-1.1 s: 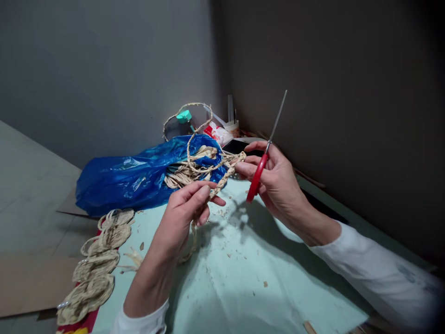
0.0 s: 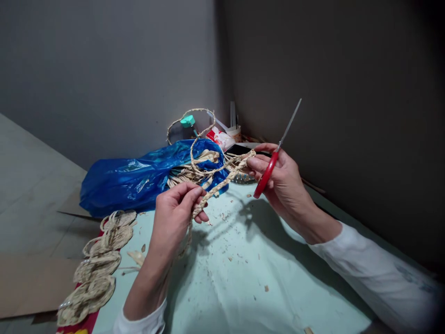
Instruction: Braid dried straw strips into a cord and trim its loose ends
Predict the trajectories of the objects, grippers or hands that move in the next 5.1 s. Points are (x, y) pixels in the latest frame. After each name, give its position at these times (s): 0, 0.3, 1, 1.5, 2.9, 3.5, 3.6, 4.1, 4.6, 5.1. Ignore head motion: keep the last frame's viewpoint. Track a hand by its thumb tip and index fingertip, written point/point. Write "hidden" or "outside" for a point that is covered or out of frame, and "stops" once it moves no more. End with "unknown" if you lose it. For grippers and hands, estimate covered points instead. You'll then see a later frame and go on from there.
red-handled scissors: (276, 153) (272, 154) (267, 157) (266, 159) (269, 154) (266, 156) (267, 155) (266, 155) (235, 191) (232, 191)
braided straw cord: (224, 183) (228, 180) (221, 181) (215, 185) (219, 182) (216, 185) (216, 187) (229, 177) (209, 176) (208, 177)
left hand: (204, 189)/(205, 195) (215, 193)/(215, 193) (196, 185)/(196, 196) (226, 221)/(229, 206) (323, 300)/(304, 247) outside (309, 269)/(321, 266) (220, 188)/(221, 187) (208, 184)/(210, 178) (210, 186)/(214, 179)
right hand: (249, 159)/(257, 149) (245, 163)/(253, 152) (242, 165)/(250, 154) (246, 163)/(254, 155) (253, 157)/(257, 150) (248, 160)/(252, 152) (248, 160)/(251, 152) (241, 164)/(246, 154) (223, 201)/(232, 189) (233, 198)/(234, 187)

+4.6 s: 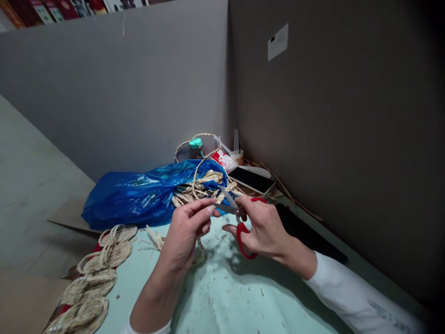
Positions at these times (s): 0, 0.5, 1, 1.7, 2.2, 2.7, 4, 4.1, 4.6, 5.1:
right hand: (228, 224)/(237, 212) (237, 220)/(238, 210) (235, 222)/(238, 212) (241, 223)/(237, 212) (235, 220)/(240, 209) (235, 217)/(241, 206) (233, 222)/(234, 210) (235, 224)/(234, 209) (246, 219)/(237, 196) (246, 219)/(237, 199)

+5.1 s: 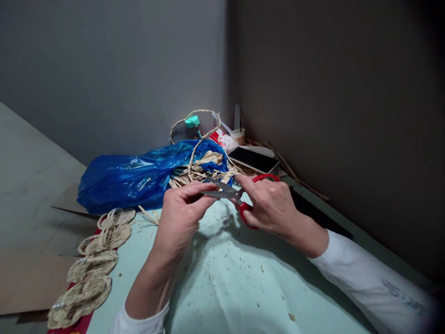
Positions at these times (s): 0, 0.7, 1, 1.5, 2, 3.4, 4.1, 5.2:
red-handled scissors: (238, 196) (239, 193) (238, 195) (235, 195) (255, 180) (252, 186) (240, 193) (279, 162)
braided straw cord: (221, 182) (221, 178) (220, 181) (217, 182) (222, 188) (220, 183) (214, 182) (235, 196)
left hand: (219, 195)/(221, 186) (218, 194)/(219, 187) (216, 198)/(218, 188) (215, 198)/(216, 191) (219, 196)/(217, 199) (217, 195)/(218, 191) (212, 194)/(214, 179) (223, 205)/(227, 200)
right hand: (247, 199)/(238, 179) (248, 198)/(240, 180) (245, 199)/(241, 191) (238, 197)/(238, 194) (237, 181)/(237, 174) (235, 196)/(242, 185) (236, 203)/(237, 190) (256, 170)/(258, 156)

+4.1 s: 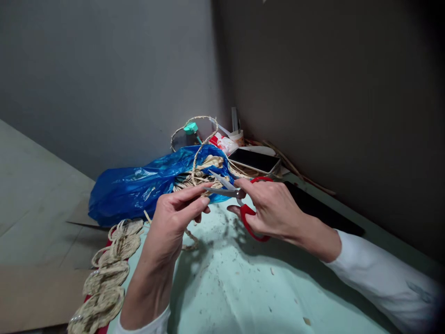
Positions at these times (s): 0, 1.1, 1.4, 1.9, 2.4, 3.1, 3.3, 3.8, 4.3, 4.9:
red-handled scissors: (241, 195) (274, 162) (292, 150) (275, 166) (251, 176) (244, 200) (243, 203) (249, 186) (252, 196) (244, 200)
braided straw cord: (213, 186) (235, 199) (237, 188) (240, 193) (225, 187) (220, 186) (220, 186) (221, 190) (213, 186) (218, 183)
left hand: (212, 199)/(213, 184) (223, 209)/(228, 204) (218, 200)/(218, 190) (233, 211)/(240, 220) (223, 206)/(230, 193) (225, 204)/(229, 194) (224, 205)/(230, 203) (220, 203)/(225, 199) (205, 192)/(211, 187) (214, 195)/(214, 189)
right hand: (238, 205)/(238, 193) (253, 172)/(254, 157) (264, 166)/(264, 145) (251, 167)/(253, 159) (239, 188)/(240, 163) (252, 209)/(233, 184) (254, 211)/(237, 194) (246, 196)/(246, 195) (236, 208)/(242, 198) (234, 212)/(238, 194)

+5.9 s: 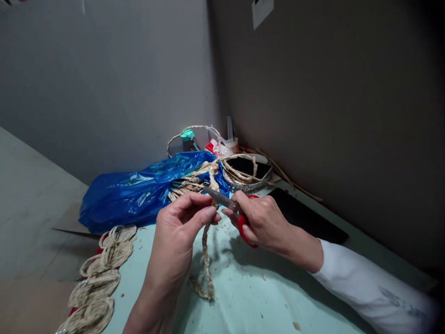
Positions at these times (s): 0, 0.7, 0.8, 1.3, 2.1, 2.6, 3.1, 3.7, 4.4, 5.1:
red-handled scissors: (235, 208) (261, 180) (263, 178) (271, 175) (264, 179) (262, 184) (265, 182) (263, 184) (262, 179) (261, 188)
braided straw cord: (214, 186) (223, 197) (224, 197) (230, 193) (228, 197) (227, 210) (219, 214) (218, 204) (223, 194) (227, 201)
left hand: (219, 207)/(214, 203) (214, 204)/(220, 216) (216, 204)/(221, 211) (219, 207)/(222, 204) (216, 207)/(218, 200) (213, 208)/(213, 221) (202, 199)/(208, 209) (196, 208)/(200, 203) (203, 206)/(202, 222) (220, 206)/(222, 215)
right hand: (236, 213)/(235, 213) (238, 183)/(239, 172) (239, 182)/(243, 180) (242, 183)/(248, 180) (238, 195)/(243, 185) (236, 207)/(243, 195) (238, 207)/(246, 194) (237, 204)/(244, 191) (240, 188)/(240, 180) (233, 203)/(238, 191)

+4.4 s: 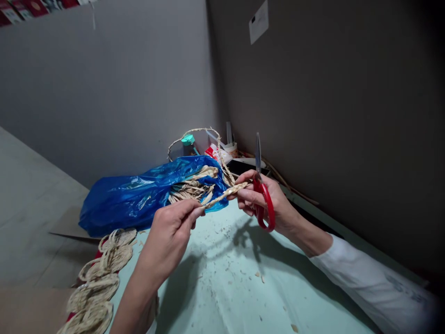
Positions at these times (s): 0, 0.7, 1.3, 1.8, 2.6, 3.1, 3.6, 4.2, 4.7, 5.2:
red-handled scissors: (259, 182) (258, 190) (238, 202) (241, 197) (237, 206) (238, 208) (236, 207) (239, 199) (265, 179) (276, 175)
braided straw cord: (222, 196) (227, 202) (218, 202) (222, 199) (220, 192) (220, 192) (221, 187) (219, 197) (229, 195) (233, 190)
left hand: (204, 207)/(202, 223) (220, 208)/(222, 216) (215, 205)/(215, 207) (217, 205)/(216, 205) (217, 208)/(216, 193) (218, 206)/(216, 193) (219, 207)/(219, 197) (216, 205)/(215, 196) (219, 204)/(223, 207) (219, 208)/(225, 202)
right hand: (238, 190)/(239, 183) (232, 204)/(237, 193) (228, 214)/(221, 195) (233, 206)/(227, 183) (232, 210)/(232, 183) (233, 209)/(233, 183) (247, 214)/(235, 187) (242, 205)/(236, 198) (242, 182)/(243, 174) (250, 176)/(253, 172)

